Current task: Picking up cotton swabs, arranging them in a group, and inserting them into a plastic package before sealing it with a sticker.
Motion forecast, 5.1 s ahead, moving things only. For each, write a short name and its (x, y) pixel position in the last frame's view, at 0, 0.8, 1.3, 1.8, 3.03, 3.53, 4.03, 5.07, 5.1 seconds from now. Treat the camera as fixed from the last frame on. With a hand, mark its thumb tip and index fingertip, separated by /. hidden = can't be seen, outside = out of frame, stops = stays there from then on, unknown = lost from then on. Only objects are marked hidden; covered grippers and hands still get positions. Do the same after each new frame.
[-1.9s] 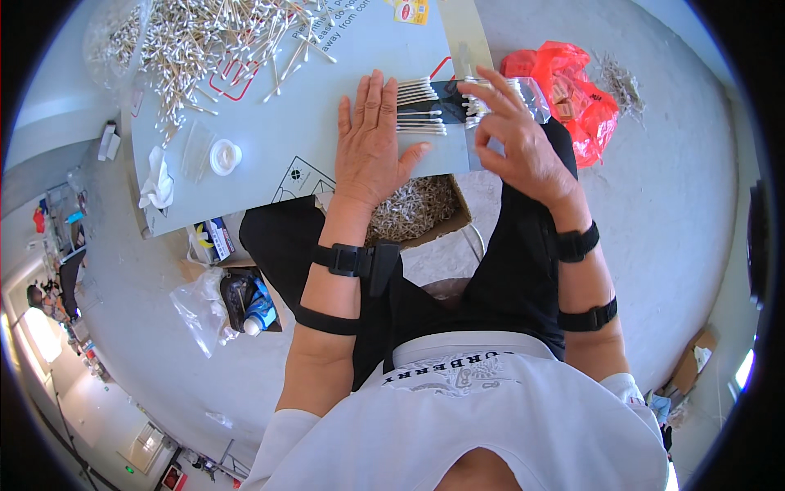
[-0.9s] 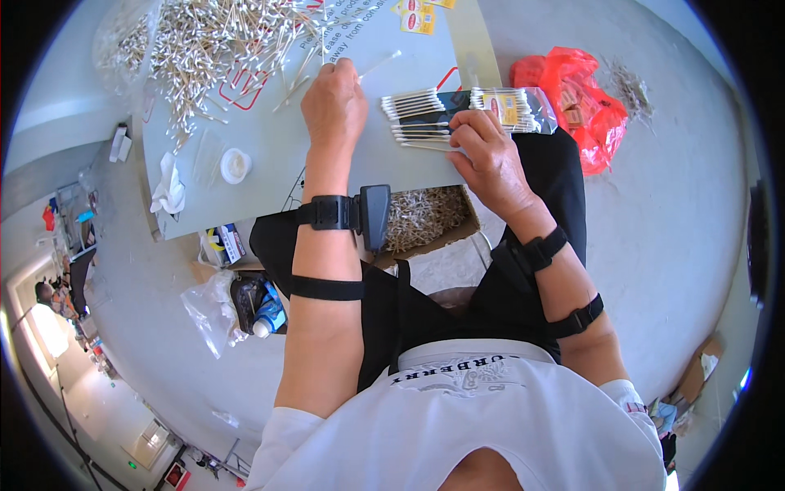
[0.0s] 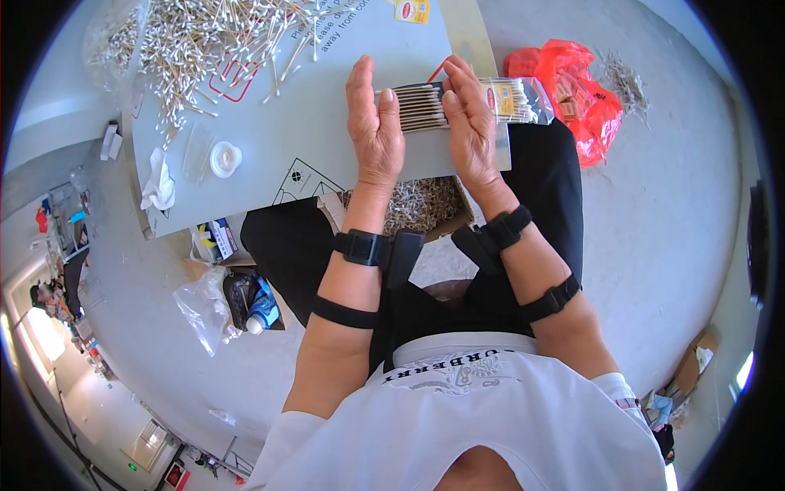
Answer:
left hand: (393, 87)/(374, 57) (450, 147)/(423, 84) (451, 145)/(423, 83) unknown
right hand: (442, 95)/(445, 68) (460, 92)/(456, 74) (447, 125)/(441, 83) (446, 119)/(437, 84) (449, 123)/(446, 109) (450, 121)/(445, 104) (450, 120)/(444, 100) (447, 118)/(443, 88) (447, 119)/(443, 88)

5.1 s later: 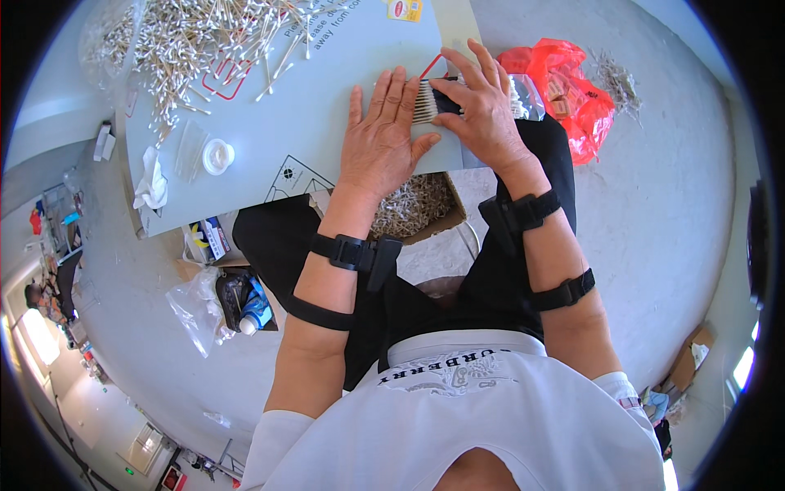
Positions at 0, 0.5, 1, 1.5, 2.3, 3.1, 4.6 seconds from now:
bunch of cotton swabs: (421, 102) (423, 102) (455, 99) (453, 98) (436, 101) (446, 99) (458, 95)
clear plastic package with yellow label: (522, 97) (479, 97) stops
left hand: (438, 136)/(415, 79) (435, 134)/(413, 79) (469, 135)/(451, 77) (434, 77)/(420, 53) (415, 83)/(385, 51) (438, 101)/(432, 81) (453, 79)/(437, 53)
right hand: (439, 117)/(435, 86) (483, 88)/(483, 56) (479, 89)/(473, 60) (504, 70)/(490, 69) (501, 70)/(483, 78) stops

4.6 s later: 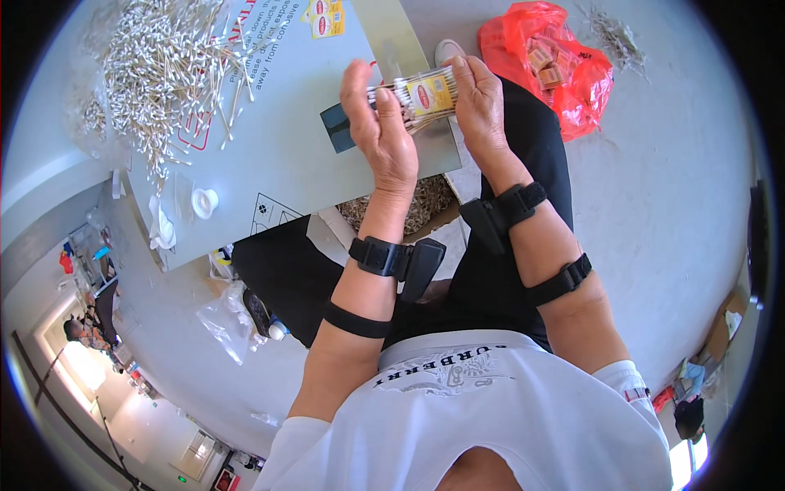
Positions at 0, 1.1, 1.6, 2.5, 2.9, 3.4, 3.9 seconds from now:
bunch of cotton swabs: (399, 102) (439, 92) (427, 96) (448, 87) (452, 89) (468, 84) (469, 84)
clear plastic package with yellow label: (430, 95) (439, 92) (434, 95) (453, 86) (457, 87) (467, 86) (467, 85)
left hand: (385, 89)/(369, 62) (400, 79)/(385, 54) (379, 110)/(374, 80) (372, 81)/(385, 76) (360, 81)/(384, 79) (373, 66)/(399, 73) (368, 79)/(400, 89)
right hand: (454, 60)/(444, 69) (456, 56)/(445, 73) (436, 94)/(448, 83) (420, 101)/(428, 82) (429, 93)/(434, 78) (427, 95)/(440, 77) (430, 95)/(442, 78)

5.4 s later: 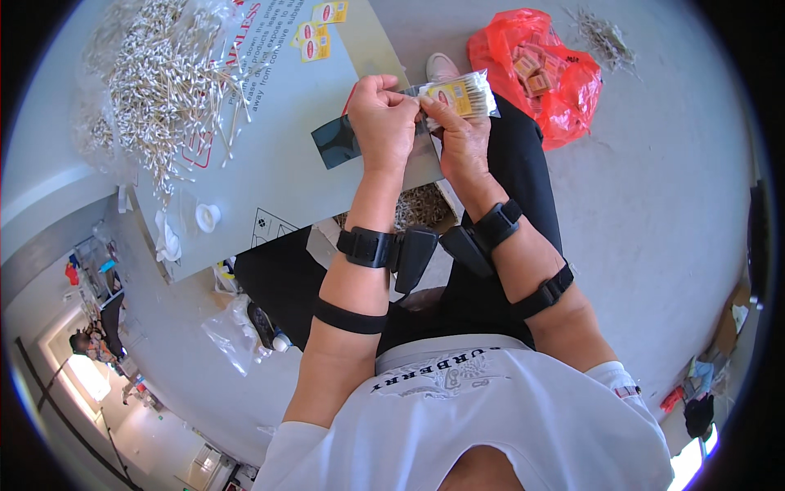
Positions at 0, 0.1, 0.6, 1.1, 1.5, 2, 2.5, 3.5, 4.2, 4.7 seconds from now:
bunch of cotton swabs: (457, 98) (458, 98) (456, 92) (517, 74) (441, 141) (386, 157) (364, 163) (357, 174) (364, 173) (363, 168)
clear plastic package with yellow label: (456, 98) (457, 98) (455, 92) (512, 75) (441, 141) (388, 160) (364, 163) (357, 174) (364, 173) (363, 168)
left hand: (416, 102)/(396, 82) (417, 101)/(394, 78) (413, 99)/(409, 90) (413, 104)/(401, 85) (415, 153)/(433, 136) (358, 176)/(356, 175) (353, 173)/(354, 161) (346, 180)/(341, 183) (355, 175)/(346, 172) (344, 169)/(343, 169)
right hand: (424, 100)/(433, 88) (425, 98)/(436, 87) (431, 93)/(428, 92) (496, 64)/(496, 63) (435, 119)/(433, 137) (406, 132)/(412, 140) (383, 166)/(378, 159) (376, 173)/(383, 165) (373, 167)/(380, 161) (374, 165)/(384, 158)

